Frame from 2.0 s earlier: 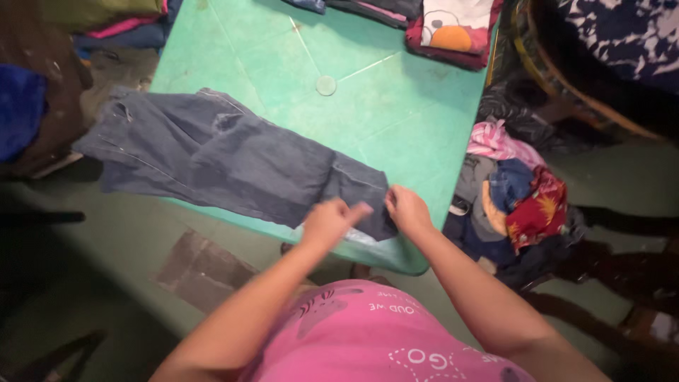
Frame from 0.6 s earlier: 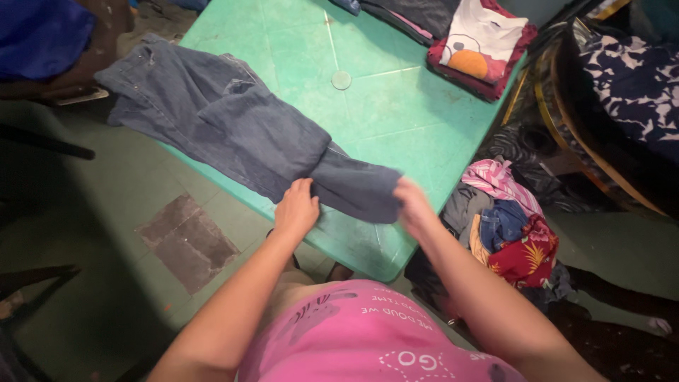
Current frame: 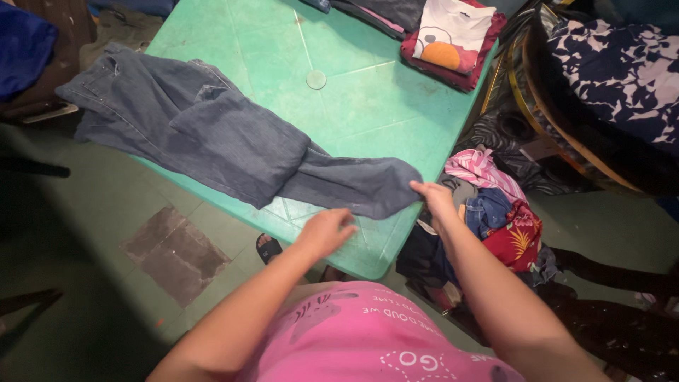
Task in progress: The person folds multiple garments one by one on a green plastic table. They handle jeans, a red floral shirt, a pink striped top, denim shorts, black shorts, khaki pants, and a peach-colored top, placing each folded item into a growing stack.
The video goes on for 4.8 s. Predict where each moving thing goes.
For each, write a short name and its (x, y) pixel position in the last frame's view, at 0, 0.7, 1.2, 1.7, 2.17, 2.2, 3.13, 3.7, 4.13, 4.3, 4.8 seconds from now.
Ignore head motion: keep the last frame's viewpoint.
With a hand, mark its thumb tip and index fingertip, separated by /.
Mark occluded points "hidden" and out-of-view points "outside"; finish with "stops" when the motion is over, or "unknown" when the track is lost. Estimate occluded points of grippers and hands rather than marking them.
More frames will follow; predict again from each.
dark blue-gray jeans: (236, 143) (236, 143) (237, 147) (241, 138) (239, 144) (237, 144) (246, 144) (248, 153) (240, 143) (233, 143) (234, 135)
left hand: (354, 230)/(347, 219) (355, 215)/(343, 211) (232, 198)/(228, 204) (194, 158)/(212, 165) (194, 161)/(168, 167) (190, 160)/(160, 165) (373, 215)/(376, 190) (229, 105)/(246, 89) (194, 88)/(190, 73) (193, 92)/(194, 74) (158, 71)/(157, 56)
right hand: (412, 184)/(413, 188) (417, 180)/(417, 166) (418, 187)/(419, 175) (426, 170)/(406, 179) (430, 181)/(446, 169) (430, 182)/(444, 172) (447, 195)/(439, 205) (420, 197)/(424, 190) (414, 183)/(420, 175) (408, 183)/(417, 179) (419, 178)/(426, 171)

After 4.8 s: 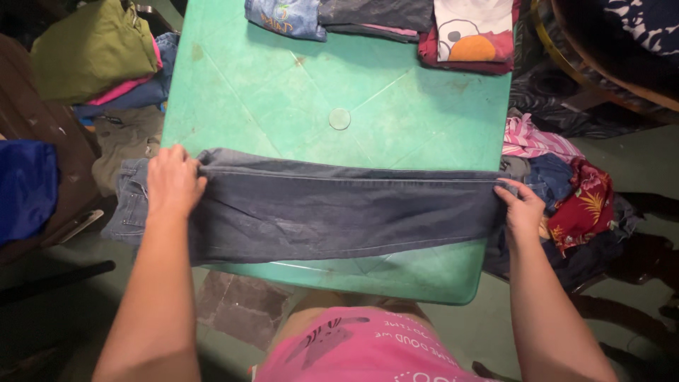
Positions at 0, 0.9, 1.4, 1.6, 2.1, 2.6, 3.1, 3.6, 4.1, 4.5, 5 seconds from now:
dark blue-gray jeans: (297, 212) (297, 218) (288, 203) (291, 207) (291, 207) (305, 205) (281, 195) (357, 202) (320, 205) (312, 193) (311, 194)
left hand: (205, 180)/(199, 165) (160, 156)/(166, 155) (256, 131)/(217, 115) (352, 229)/(342, 192) (220, 207)/(190, 185) (398, 238)/(387, 214) (352, 235)/(334, 213) (447, 244)/(438, 214) (366, 203)/(377, 200) (248, 232)/(241, 253) (240, 245)/(224, 278)
right hand: (497, 189)/(501, 179) (506, 198)/(512, 192) (464, 184)/(498, 173) (343, 232)/(347, 195) (464, 205)/(489, 181) (484, 195)/(490, 188) (418, 200)/(430, 197) (513, 191)/(511, 186) (402, 231)/(398, 195) (380, 238)/(374, 201) (379, 235)/(373, 199)

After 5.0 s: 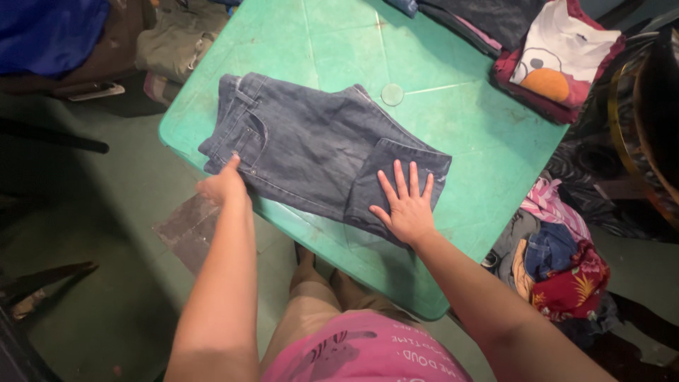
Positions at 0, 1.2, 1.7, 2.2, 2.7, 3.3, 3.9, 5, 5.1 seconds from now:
dark blue-gray jeans: (321, 154) (297, 142) (314, 139) (332, 144) (353, 147) (369, 137) (361, 118) outside outside
left hand: (237, 159)/(207, 183) (231, 148)/(196, 141) (284, 146)/(262, 127) (362, 186)/(360, 144) (330, 144)/(336, 137) (347, 175)/(352, 167) (332, 160)/(339, 143) outside outside
right hand: (370, 207)/(380, 170) (310, 175)/(322, 126) (304, 190)/(316, 137) (363, 187)/(372, 165) (381, 180)/(386, 183) (352, 191)/(361, 158) (356, 168)/(363, 157) (169, 1)/outside outside

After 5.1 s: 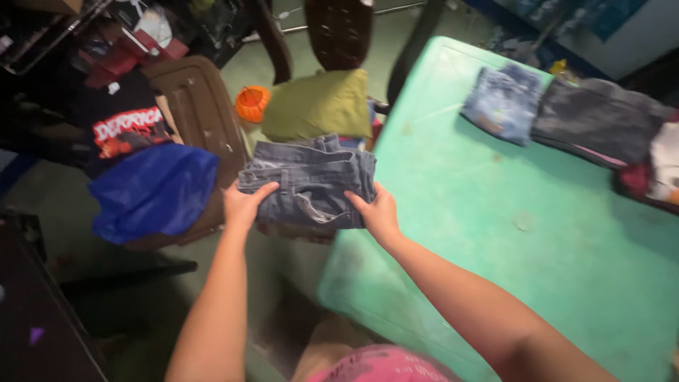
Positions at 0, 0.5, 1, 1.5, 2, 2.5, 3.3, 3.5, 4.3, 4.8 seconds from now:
left hand: (275, 185)/(262, 177) (309, 202)/(301, 170) (309, 196)/(298, 170) (419, 316)/(422, 291) outside outside outside outside outside outside
right hand: (347, 193)/(354, 185) (325, 213)/(329, 185) (334, 208)/(326, 183) (433, 321)/(435, 301) outside outside outside outside outside outside

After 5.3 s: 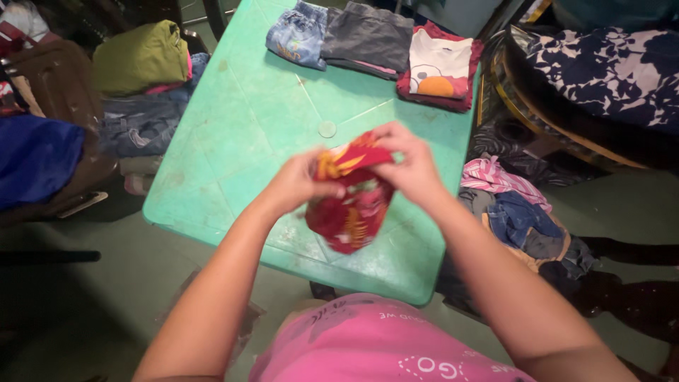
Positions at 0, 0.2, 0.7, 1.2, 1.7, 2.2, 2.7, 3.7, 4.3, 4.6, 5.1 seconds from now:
red floral garment: (350, 193) (373, 172) (371, 165) (362, 177) (364, 199) (380, 188) (384, 196) (363, 119) (367, 36) (374, 35) outside
left hand: (334, 193)/(330, 174) (330, 196)/(333, 188) (300, 153)/(301, 142) (313, 210)/(323, 197) (306, 199)/(291, 188) (347, 157)/(344, 150) (374, 165)/(354, 150) (325, 93)/(328, 87) (330, 26)/(324, 21) (336, 17)/(333, 14) outside
right hand: (367, 164)/(364, 147) (416, 128)/(410, 112) (445, 149)/(446, 127) (431, 208)/(425, 198) (319, 259)/(317, 225) (372, 209)/(378, 200) (401, 209)/(423, 208) (392, 87)/(396, 81) (394, 2)/(400, 5) outside outside

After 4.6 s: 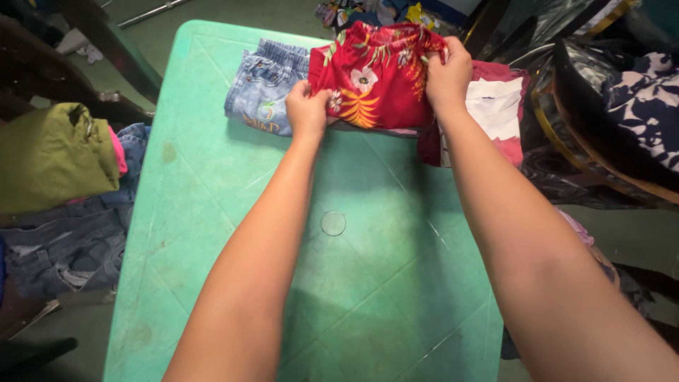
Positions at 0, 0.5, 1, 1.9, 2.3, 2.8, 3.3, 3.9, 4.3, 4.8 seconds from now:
red floral garment: (375, 79) (379, 45) (316, 240) (152, 241) (68, 150) (90, 155) (90, 155) hidden hidden hidden
left hand: (330, 90)/(324, 84) (316, 61)/(314, 42) (246, 279)/(259, 268) (5, 333)/outside outside (20, 264)/outside outside outside outside (600, 366)/(578, 338)
right hand: (431, 50)/(433, 48) (466, 13)/outside (344, 221)/(340, 217) (78, 253)/(88, 242) outside (100, 194)/(109, 166) (321, 366)/(330, 343) outside outside (580, 347)/(579, 336)

